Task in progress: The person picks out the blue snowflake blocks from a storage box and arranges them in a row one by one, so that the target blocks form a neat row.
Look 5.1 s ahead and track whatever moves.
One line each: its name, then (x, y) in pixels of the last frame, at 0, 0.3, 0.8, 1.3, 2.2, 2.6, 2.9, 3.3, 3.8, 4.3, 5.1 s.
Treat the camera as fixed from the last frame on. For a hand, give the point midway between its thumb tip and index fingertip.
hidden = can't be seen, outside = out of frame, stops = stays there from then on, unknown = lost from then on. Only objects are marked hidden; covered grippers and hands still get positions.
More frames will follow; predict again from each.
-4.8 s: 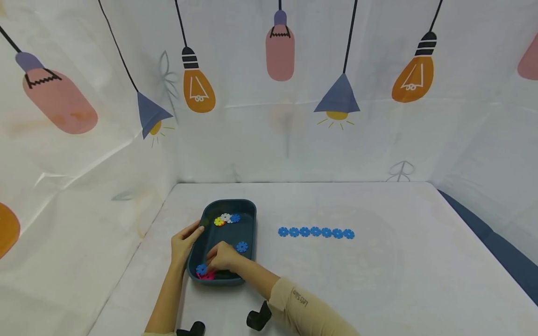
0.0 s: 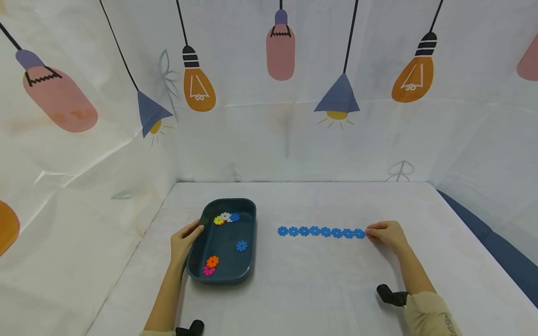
blue snowflake block: (235, 217) (235, 217) (235, 217) (235, 217) (233, 218) (227, 224) (215, 237) (206, 258) (206, 264) (198, 272) (197, 268)
orange snowflake block: (213, 261) (213, 261) (213, 261) (213, 261) (213, 261) (213, 261) (213, 261) (213, 261) (213, 261) (209, 275) (221, 274)
right hand: (371, 233) (362, 224) (314, 210) (265, 207) (237, 211) (227, 217) (217, 233) (206, 250) (209, 251) (198, 271) (196, 274)

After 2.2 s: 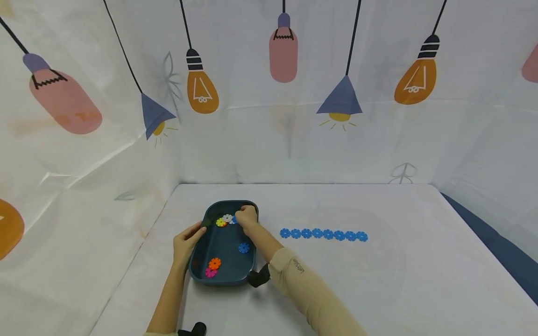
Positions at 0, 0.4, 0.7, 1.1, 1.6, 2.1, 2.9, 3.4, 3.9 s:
blue snowflake block: (235, 219) (229, 225) (217, 239) (209, 259) (209, 266) (200, 273) (199, 270) (223, 237) (258, 229)
orange snowflake block: (215, 263) (215, 263) (215, 263) (215, 263) (215, 263) (211, 276) (223, 276) stops
right hand: (239, 213) (229, 219) (220, 234) (209, 251) (211, 252) (200, 272) (198, 275) (224, 240) (262, 228)

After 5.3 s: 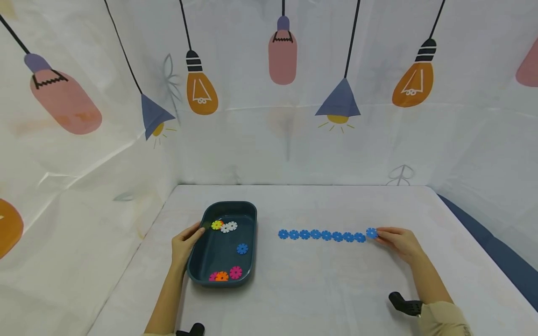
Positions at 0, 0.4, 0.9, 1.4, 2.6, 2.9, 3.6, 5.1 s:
right hand: (380, 234) (380, 236) (382, 235) (363, 224) (242, 229) (231, 232) (221, 250) (195, 280)

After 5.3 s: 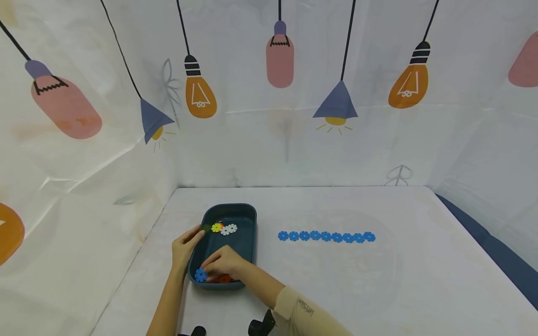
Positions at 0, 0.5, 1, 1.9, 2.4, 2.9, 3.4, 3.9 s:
blue snowflake block: (200, 275) (214, 252) (238, 241) (322, 227) (372, 229) (383, 236) stops
right hand: (199, 275) (216, 251) (242, 240) (330, 228) (381, 231) (392, 237) (390, 238) (394, 235)

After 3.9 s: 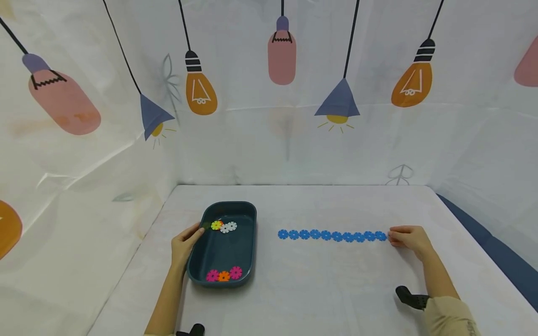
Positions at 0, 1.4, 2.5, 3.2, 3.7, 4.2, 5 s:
orange snowflake block: (224, 276) (224, 276) (224, 276) (216, 278) (205, 278) (198, 275) (199, 261)
pink snowflake block: (236, 273) (236, 273) (236, 273) (225, 279) (212, 278) (209, 275) (204, 271)
right hand: (394, 234) (247, 238) (221, 258) (215, 277) (210, 264) (198, 284) (195, 271)

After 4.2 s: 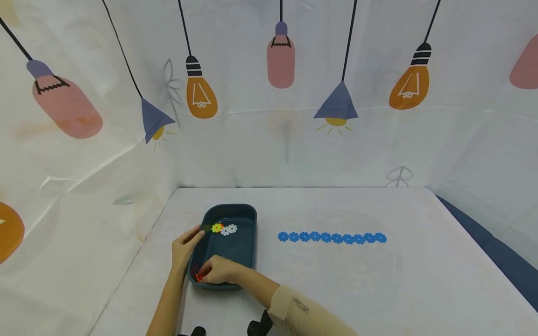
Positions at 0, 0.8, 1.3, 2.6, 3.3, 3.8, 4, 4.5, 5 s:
orange snowflake block: (198, 277) (199, 263) hidden (214, 246) stops
pink snowflake block: (210, 277) (205, 273) (204, 275) (211, 266) stops
right hand: (198, 286) (195, 273) (196, 274) (224, 226) (231, 228) (246, 219) (258, 216) (276, 220) (264, 226)

